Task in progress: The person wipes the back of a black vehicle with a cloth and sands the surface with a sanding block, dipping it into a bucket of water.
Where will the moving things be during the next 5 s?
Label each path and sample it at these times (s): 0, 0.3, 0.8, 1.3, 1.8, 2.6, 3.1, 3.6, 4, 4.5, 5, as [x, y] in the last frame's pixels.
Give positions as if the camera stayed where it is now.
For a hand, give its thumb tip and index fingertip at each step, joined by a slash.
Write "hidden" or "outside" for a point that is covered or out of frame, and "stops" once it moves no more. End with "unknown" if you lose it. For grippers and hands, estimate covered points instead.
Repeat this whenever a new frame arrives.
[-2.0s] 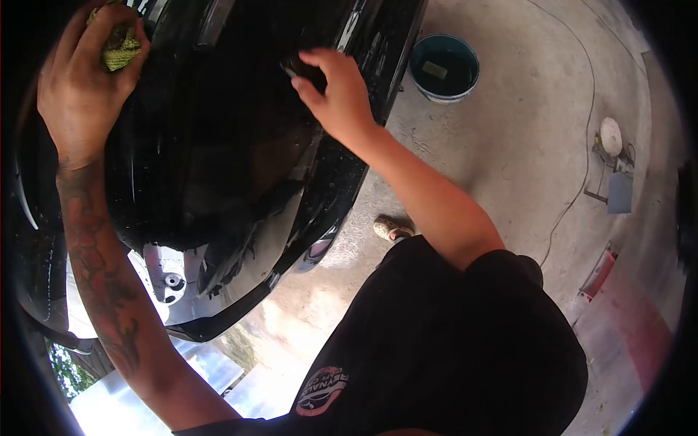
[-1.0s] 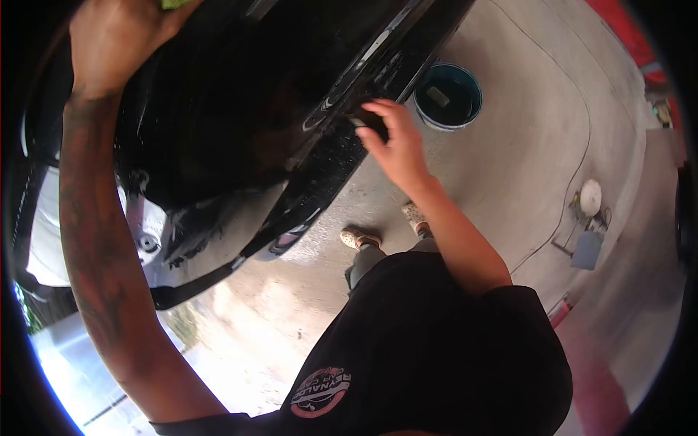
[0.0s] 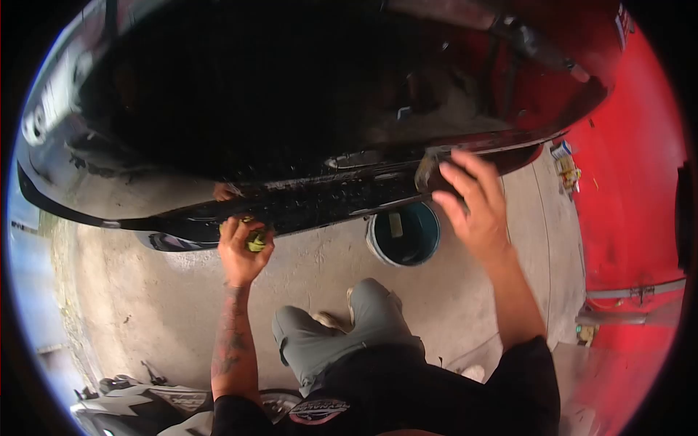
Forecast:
yellow-green cloth: [255, 240] [249, 228] stops
black sanding block: [438, 177] [364, 167] [360, 159] [324, 165] [327, 165] [303, 173] [275, 164] [284, 176] [282, 180] [274, 179] [253, 161]
left hand: [265, 237]/[259, 227] [256, 221]/[249, 218] [251, 220]/[243, 221] unknown
right hand: [439, 194]/[446, 166] [382, 170]/[368, 170] [376, 163]/[357, 162] [349, 162]/[325, 169] [353, 163]/[329, 170] [322, 171]/[301, 176] [295, 158]/[276, 162] [300, 176]/[286, 176] [302, 179]/[288, 179] [287, 181]/[277, 176] [266, 165]/[260, 150]

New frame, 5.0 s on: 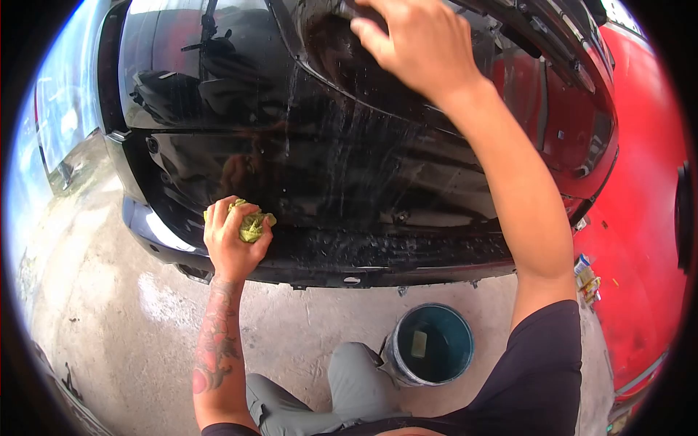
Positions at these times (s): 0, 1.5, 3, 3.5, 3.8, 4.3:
black sanding block: [354, 9] [378, 34] [389, 5] [401, 9] hidden hidden
right hand: [364, 16]/outside [391, 51]/[380, 25] [406, 22]/outside [415, 21]/outside outside [393, 6]/outside

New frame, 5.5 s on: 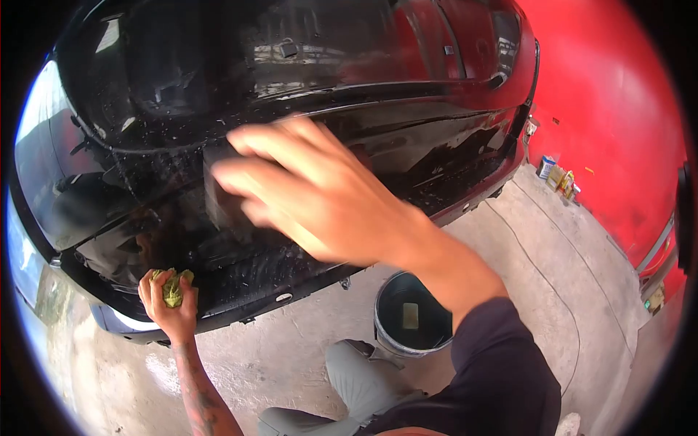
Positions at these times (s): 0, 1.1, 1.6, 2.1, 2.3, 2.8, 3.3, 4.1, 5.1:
black sanding block: [229, 187] hidden hidden hidden hidden [438, 307] [383, 86] [219, 73] [151, 38]
right hand: [255, 207]/[233, 181] [399, 336]/[400, 334] [401, 327]/[400, 327] [395, 335]/[394, 332] [399, 337]/[397, 335] [442, 313]/[443, 301] [408, 102]/[386, 65] [241, 68]/[209, 60] [172, 41]/[152, 23]

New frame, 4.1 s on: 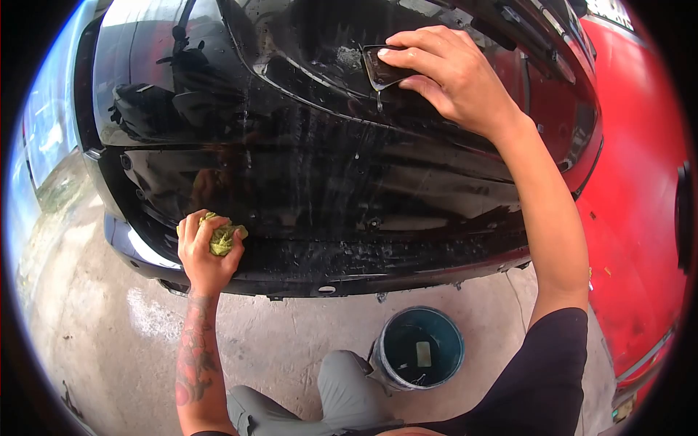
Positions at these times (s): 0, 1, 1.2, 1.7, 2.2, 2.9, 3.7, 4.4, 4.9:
black sanding block: [387, 66] outside [355, 17] [341, 12] [327, 8] [363, 70] [320, 25] [323, 2] outside
right hand: [406, 73]/[387, 51] [358, 13]/outside [370, 36]/[363, 7] outside [340, 26]/outside [388, 74]/[364, 55] [335, 46]/[329, 17] outside outside

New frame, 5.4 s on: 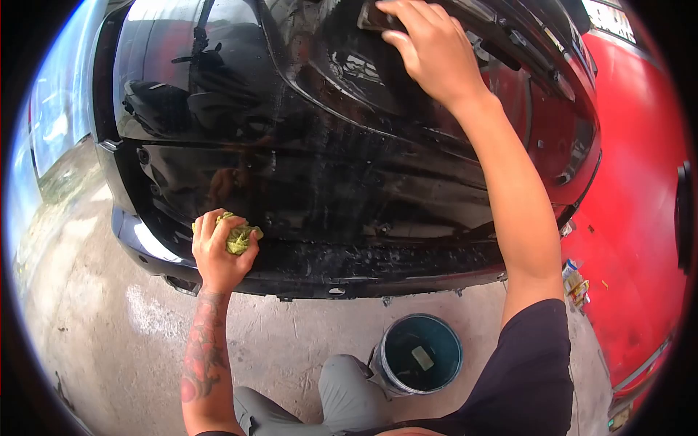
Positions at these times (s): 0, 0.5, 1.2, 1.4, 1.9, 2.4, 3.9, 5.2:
black sanding block: [378, 17] [439, 40] [438, 28] [431, 30] [455, 42] [472, 44] hidden [451, 34]
right hand: [392, 31]/[390, 5] [438, 53]/[440, 30] [440, 44]/[443, 20] [435, 45]/[437, 22] [459, 58]/[464, 37] [472, 58]/[478, 38] [443, 33]/[443, 11] [452, 38]/[456, 17]

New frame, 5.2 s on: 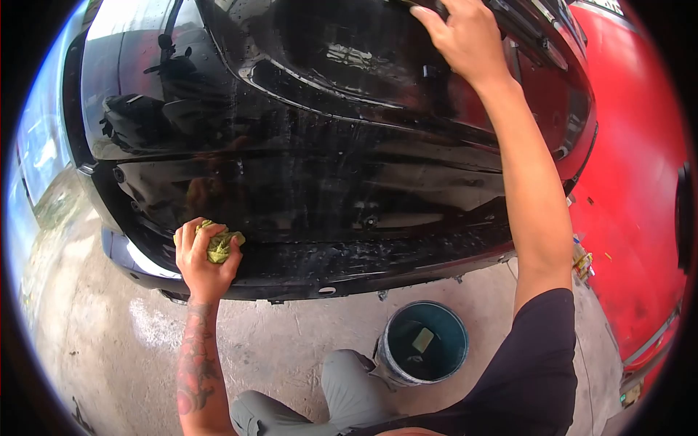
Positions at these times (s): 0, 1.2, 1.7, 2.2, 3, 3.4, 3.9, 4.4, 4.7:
black sanding block: [420, 3] outside [406, 3] [404, 43] [374, 9] outside [348, 3] outside outside
right hand: [422, 8]/outside [401, 7]/outside [419, 17]/outside [414, 55]/[407, 27] [390, 31]/[383, 0] [380, 10]/outside [365, 19]/outside outside outside

